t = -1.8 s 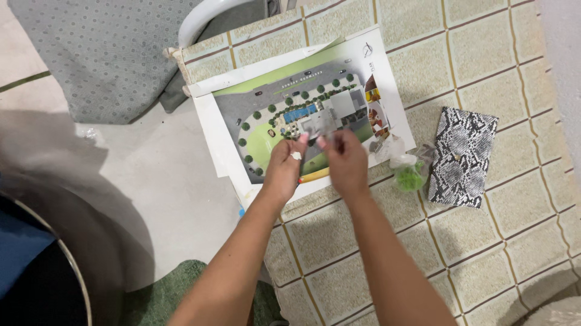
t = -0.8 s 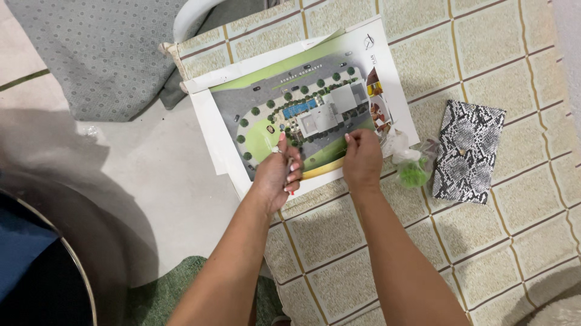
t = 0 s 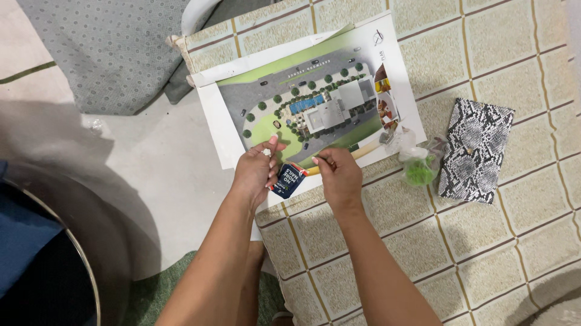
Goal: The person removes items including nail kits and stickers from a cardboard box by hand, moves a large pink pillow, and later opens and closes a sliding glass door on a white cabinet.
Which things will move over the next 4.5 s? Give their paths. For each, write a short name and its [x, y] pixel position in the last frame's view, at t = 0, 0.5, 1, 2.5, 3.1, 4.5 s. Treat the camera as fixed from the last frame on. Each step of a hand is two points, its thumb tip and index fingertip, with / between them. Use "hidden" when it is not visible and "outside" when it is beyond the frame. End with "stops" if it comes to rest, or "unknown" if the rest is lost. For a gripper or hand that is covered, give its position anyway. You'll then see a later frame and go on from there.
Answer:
small dark blue sachet: [288, 180] [284, 183] [281, 185] [321, 176] [381, 191] hidden
left hand: [273, 136]/[279, 153] [288, 140]/[300, 175] [267, 139]/[278, 140] [271, 156]/[267, 172] [321, 148]/[313, 137] [293, 139]/[308, 136]
right hand: [315, 162]/[321, 156] [331, 156]/[331, 155] [289, 159]/[291, 148] [324, 180]/[327, 176] [331, 149]/[340, 143] [336, 174]/[341, 175]

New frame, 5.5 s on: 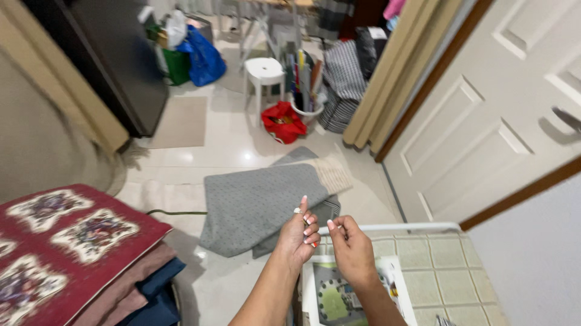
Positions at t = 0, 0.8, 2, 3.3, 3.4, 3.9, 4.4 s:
bunch of small screws and wall plugs: [306, 228] [160, 82] outside hidden hidden outside outside
left hand: [299, 199]/[303, 217] [195, 89]/[198, 102] outside [236, 2]/[237, 1] [237, 6]/[238, 7] outside/[243, 3] [233, 11]/[233, 10]
right hand: [331, 228]/[333, 231] [214, 107]/[219, 114] outside outside outside outside outside

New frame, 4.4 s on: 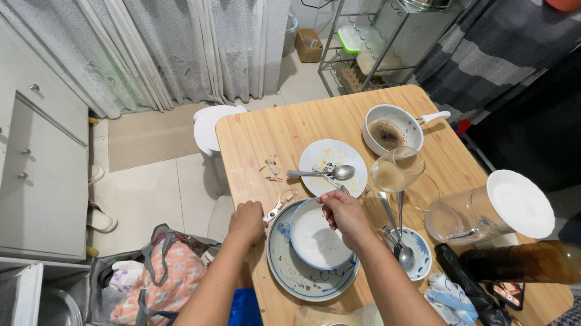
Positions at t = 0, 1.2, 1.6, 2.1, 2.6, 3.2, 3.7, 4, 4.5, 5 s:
metal scissors with gold handles: [275, 211] [258, 141] [256, 146] stops
tiny dark metal piece: hidden hidden hidden [422, 255] [462, 313] outside hidden hidden hidden hidden
left hand: [264, 222]/[259, 214] [242, 150]/[237, 144] [289, 161]/[286, 146] [405, 253]/[410, 233] [443, 306]/[445, 295] outside outside/[303, 316] outside outside outside
right hand: [324, 196]/[320, 203] [339, 217]/[335, 224] [349, 213]/[346, 216] [468, 245]/[410, 229] [485, 285]/[436, 268] outside [347, 289]/[334, 274] [124, 303]/[114, 291] outside outside

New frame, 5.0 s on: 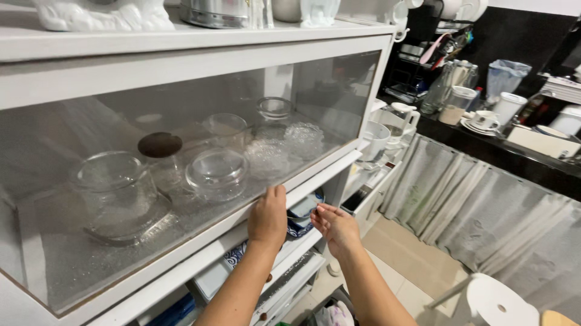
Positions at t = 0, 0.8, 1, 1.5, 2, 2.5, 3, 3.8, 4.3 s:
white-framed glass cabinet door: [204, 158] [216, 163] [219, 161] [225, 174] [247, 186] hidden hidden hidden hidden
left hand: [278, 199]/[278, 193] [330, 228]/[325, 221] [330, 226]/[324, 222] [319, 226]/[312, 220] [439, 313]/[428, 273] unknown
right hand: [321, 207]/[319, 205] [282, 171]/[283, 166] [270, 159]/[271, 155] [304, 216]/[311, 192] [433, 305]/[442, 267] unknown

